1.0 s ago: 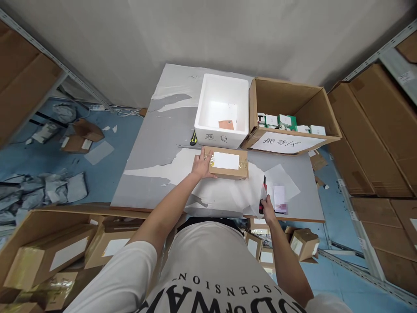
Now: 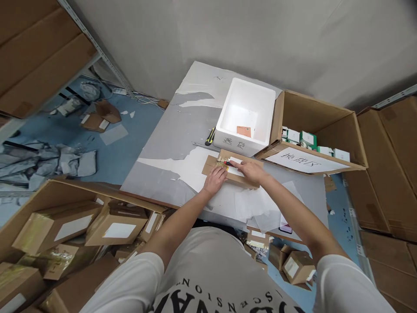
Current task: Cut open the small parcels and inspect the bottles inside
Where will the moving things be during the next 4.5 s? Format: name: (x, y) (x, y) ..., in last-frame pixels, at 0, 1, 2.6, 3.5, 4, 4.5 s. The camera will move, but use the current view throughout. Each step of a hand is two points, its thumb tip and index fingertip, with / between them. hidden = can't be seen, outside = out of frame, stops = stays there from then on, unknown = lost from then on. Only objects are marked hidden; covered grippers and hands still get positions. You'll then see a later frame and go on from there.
small cardboard parcel with label over taped seam: (235, 169) (240, 169) hidden (270, 236) (317, 307) hidden
red and black utility knife: (236, 164) (276, 181) (270, 193) stops
right hand: (241, 170)/(230, 162) (285, 190)/(273, 179) (255, 206)/(254, 203) (297, 264)/(291, 248) outside (350, 300)/(356, 293)

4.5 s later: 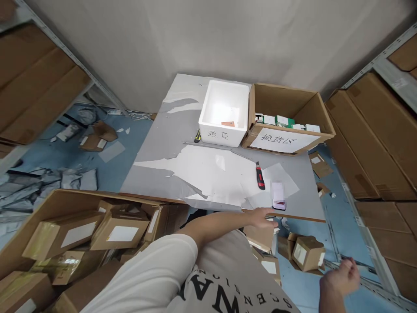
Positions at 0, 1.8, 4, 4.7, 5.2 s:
small cardboard parcel with shiny yellowish tape: hidden (130, 272) (87, 267) (79, 268) (78, 267)
left hand: (277, 227)/(275, 212) (119, 288)/(109, 297) unknown

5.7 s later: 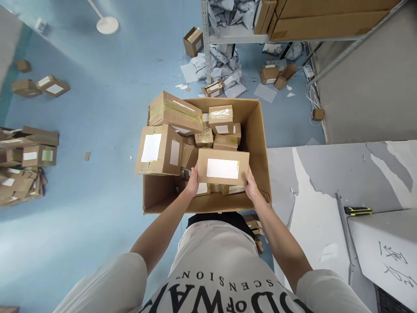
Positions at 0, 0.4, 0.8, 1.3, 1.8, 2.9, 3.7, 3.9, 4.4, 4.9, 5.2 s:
small cardboard parcel with shiny yellowish tape: (223, 167) (247, 174) (310, 221) (342, 288) (329, 270) (322, 263) (327, 273) (328, 274) (319, 266) (320, 271) (320, 266)
right hand: (250, 171)/(243, 162) (277, 189)/(274, 174) (347, 272)/(336, 242) outside/(350, 303) (346, 311)/(336, 289) (309, 286)/(311, 279) (339, 304)/(324, 299) (339, 304)/(324, 298) (308, 294)/(312, 286) (333, 304)/(319, 297) (332, 296)/(319, 293)

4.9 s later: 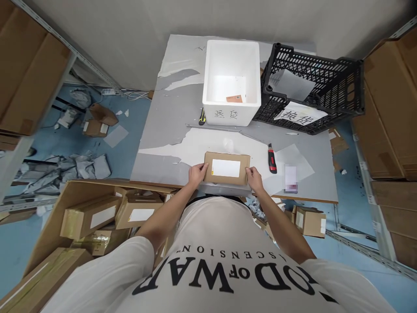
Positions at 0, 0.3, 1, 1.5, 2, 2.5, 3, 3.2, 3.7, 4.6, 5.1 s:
red and black utility knife: (272, 159) (272, 159) (272, 159) (272, 159) (272, 159) (272, 159) (272, 159) (271, 157) (270, 156) (224, 151) (221, 153)
small cardboard parcel with shiny yellowish tape: (227, 169) (226, 165) (227, 165) (228, 162) (227, 164) (227, 164) (227, 165) (228, 165) (229, 165) (227, 155) (226, 154)
left hand: (207, 164)/(207, 166) (209, 164)/(209, 163) (210, 178)/(210, 172) (210, 161)/(208, 155) (211, 165)/(210, 160) (211, 165)/(210, 160) (214, 167)/(205, 154) (224, 181)/(221, 154) (223, 177)/(226, 155) (222, 164)/(225, 161) (223, 164)/(226, 160)
right hand: (247, 168)/(247, 173) (245, 164)/(246, 171) (241, 180)/(243, 172) (248, 164)/(247, 167) (246, 164)/(245, 168) (246, 164)/(245, 168) (262, 163)/(264, 162) (267, 164)/(272, 161) (268, 166)/(272, 160) (229, 156)/(221, 150) (232, 155)/(219, 151)

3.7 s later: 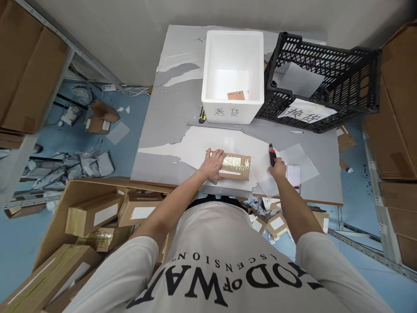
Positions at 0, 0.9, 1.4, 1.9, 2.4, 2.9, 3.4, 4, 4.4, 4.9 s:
red and black utility knife: (272, 156) (219, 154) (215, 155) (252, 157) (268, 162) (260, 166) (260, 171) (260, 183) (267, 177) (257, 170)
small cardboard parcel with shiny yellowish tape: (229, 166) (227, 156) (226, 155) (227, 155) stops
left hand: (223, 178)/(226, 155) (222, 165)/(226, 162) (223, 166)/(226, 161) (223, 166)/(226, 161) (223, 166)/(226, 161) (225, 170)/(222, 142) (225, 169)/(223, 142) (224, 168)/(224, 143) (225, 166)/(222, 141) (213, 146)/(212, 145)
right hand: (270, 167)/(274, 160) (229, 158)/(221, 151) (232, 157)/(218, 152) (268, 160)/(253, 155) (281, 169)/(271, 159) (260, 173)/(263, 163) (261, 177)/(260, 166) (262, 192)/(263, 179) (266, 186)/(267, 180) (258, 168)/(257, 167)

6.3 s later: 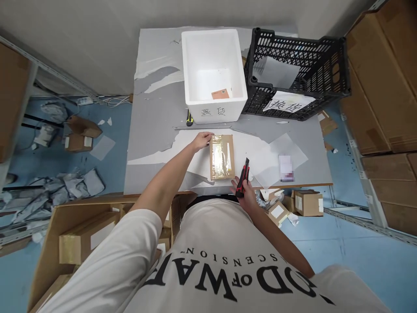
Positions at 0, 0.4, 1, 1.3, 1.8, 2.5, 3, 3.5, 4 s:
red and black utility knife: (243, 178) (247, 158) (241, 136) (252, 152) (250, 159) (252, 171) (257, 183) (254, 159) (254, 168)
left hand: (215, 135)/(216, 135) (201, 140)/(201, 139) (198, 162)/(196, 160) (213, 163)/(205, 143) (218, 168)/(210, 142) (218, 167)/(210, 142) (219, 166)/(210, 142) (213, 167)/(219, 157) (210, 169)/(219, 161)
right hand: (244, 179)/(242, 177) (246, 158)/(246, 158) (239, 138)/(240, 137) (250, 156)/(251, 155) (251, 163)/(250, 162) (253, 176)/(254, 177) (259, 187)/(258, 186) (253, 169)/(259, 160) (233, 148)/(230, 141)

